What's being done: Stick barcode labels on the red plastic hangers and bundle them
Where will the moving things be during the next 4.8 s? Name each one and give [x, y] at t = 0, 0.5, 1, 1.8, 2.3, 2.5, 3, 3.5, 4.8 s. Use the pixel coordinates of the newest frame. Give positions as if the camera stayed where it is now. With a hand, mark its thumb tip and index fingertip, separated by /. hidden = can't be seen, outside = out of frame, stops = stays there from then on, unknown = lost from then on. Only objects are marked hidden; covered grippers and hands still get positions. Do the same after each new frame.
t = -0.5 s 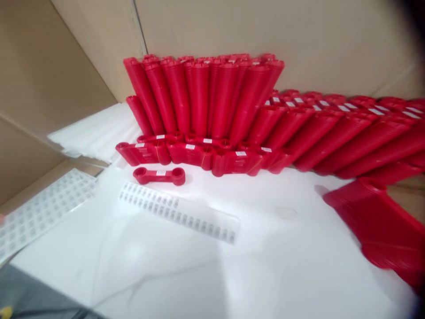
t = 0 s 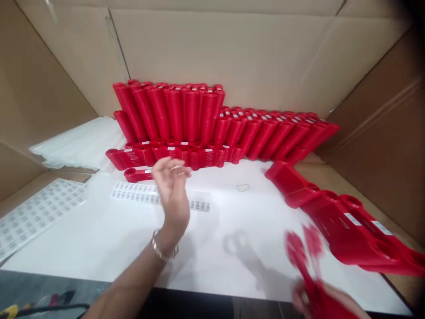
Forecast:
white barcode sticker: hidden hidden [170, 186] [207, 177] stops
left hand: [184, 173]/[175, 162] [161, 186]/[164, 185] [168, 187]/[171, 189] [209, 174]/[209, 176] [208, 174]/[208, 175] [207, 174]/[207, 175] [206, 175]/[206, 177] stops

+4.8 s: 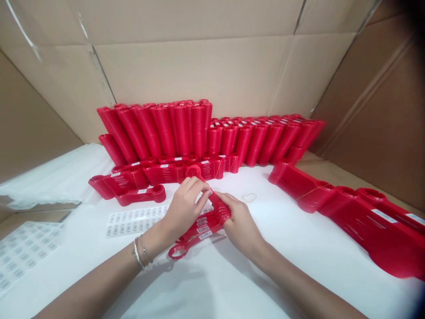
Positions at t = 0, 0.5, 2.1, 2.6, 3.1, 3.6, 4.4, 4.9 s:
bunch of red plastic hangers: [202, 225] [199, 232] [197, 244] [191, 255] [196, 238] [197, 237] [191, 245] [190, 248]
strip of barcode labels: [149, 219] [149, 219] [149, 219] [149, 219] [169, 219] [169, 220] [140, 227] [140, 227]
left hand: [209, 192]/[209, 194] [205, 191]/[203, 181] [187, 233]/[192, 238] [168, 208]/[169, 194] [163, 208]/[167, 205] [167, 211]/[166, 214] [192, 208]/[189, 213] [191, 210]/[187, 215]
right hand: [227, 219]/[206, 193] [220, 216]/[201, 199] [215, 222]/[197, 207] [200, 234]/[186, 222] [206, 219]/[195, 207] [212, 226]/[196, 211] [212, 230]/[189, 210] [213, 235]/[188, 212]

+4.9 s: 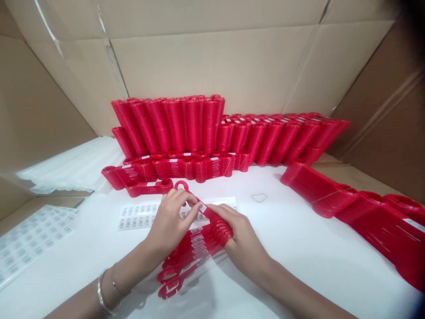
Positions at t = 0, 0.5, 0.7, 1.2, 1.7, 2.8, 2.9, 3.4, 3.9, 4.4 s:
bunch of red plastic hangers: [198, 241] [201, 237] [204, 232] [208, 221] [206, 225] [202, 236] [202, 236] [203, 235] [202, 232] [200, 236]
strip of barcode labels: [149, 216] [149, 216] [149, 216] [149, 216] [149, 216] [173, 218] [173, 219] [182, 219] [181, 209] [181, 209]
white barcode sticker: [202, 207] [202, 204] [205, 203] [209, 209] [205, 211] [199, 219] [199, 219] [201, 216] [201, 213] [199, 216]
white barcode sticker: hidden hidden hidden hidden hidden hidden hidden hidden [179, 193] [198, 206]
left hand: [200, 204]/[196, 209] [181, 191]/[183, 184] [178, 190]/[180, 183] [187, 205]/[184, 206] [179, 192]/[176, 194] [172, 207]/[176, 204] [173, 207]/[177, 206] [175, 210]/[179, 211] [177, 195]/[177, 195] [192, 210]/[195, 208]
right hand: [221, 231]/[197, 206] [220, 225]/[203, 205] [224, 221]/[207, 200] [231, 211]/[216, 191] [226, 216]/[211, 196] [215, 220]/[202, 205] [215, 221]/[202, 205] [222, 225]/[204, 207] [227, 226]/[205, 203] [221, 226]/[202, 205]

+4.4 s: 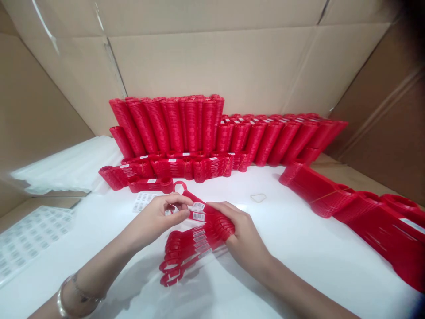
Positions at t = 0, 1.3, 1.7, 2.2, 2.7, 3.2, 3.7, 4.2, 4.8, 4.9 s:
bunch of red plastic hangers: [199, 237] [202, 232] [205, 226] [203, 242] [204, 240] [205, 233] [202, 234] [199, 241] stops
strip of barcode labels: [179, 209] [179, 209] [179, 209] [179, 209] [179, 209] [185, 215] [188, 213] stops
white barcode sticker: [197, 206] [200, 205] [201, 210] [201, 234] hidden hidden hidden hidden hidden hidden
white barcode sticker: hidden hidden hidden hidden hidden hidden [188, 202] [198, 209] stops
left hand: [191, 211]/[194, 209] [180, 196]/[179, 188] [185, 204]/[182, 212] [193, 244]/[192, 256] unknown
right hand: [221, 226]/[201, 205] [222, 222]/[205, 206] [226, 215]/[210, 200] [220, 221]/[204, 209] [223, 219]/[205, 207] [225, 219]/[207, 204] [225, 222]/[206, 205] [219, 226]/[200, 211] [217, 229]/[197, 212] [218, 230]/[198, 213]

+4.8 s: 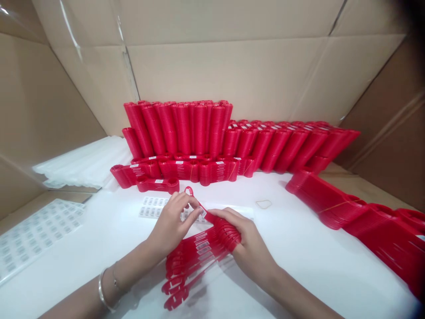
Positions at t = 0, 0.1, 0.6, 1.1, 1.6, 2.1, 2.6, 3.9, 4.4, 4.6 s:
bunch of red plastic hangers: [202, 245] [202, 245] [202, 250] [210, 254] [196, 208] [155, 174] [160, 179] [180, 180] stops
short stack of red plastic hangers: [158, 185] [158, 185] [158, 185] [158, 185] [158, 185] [158, 185] [161, 190] [181, 190] stops
thin rubber band: [264, 204] [264, 204] [264, 204] [264, 204] hidden hidden hidden hidden hidden [255, 199]
left hand: [201, 209]/[199, 211] [200, 210]/[198, 209] [202, 219]/[194, 219] unknown
right hand: [222, 232]/[203, 214] [223, 233]/[204, 214] [219, 236]/[202, 221] [221, 228]/[209, 219] [214, 195]/[204, 189] [170, 185]/[172, 179] [175, 191]/[179, 186] [201, 169]/[196, 171] [261, 209]/[264, 213] [249, 199]/[254, 197]

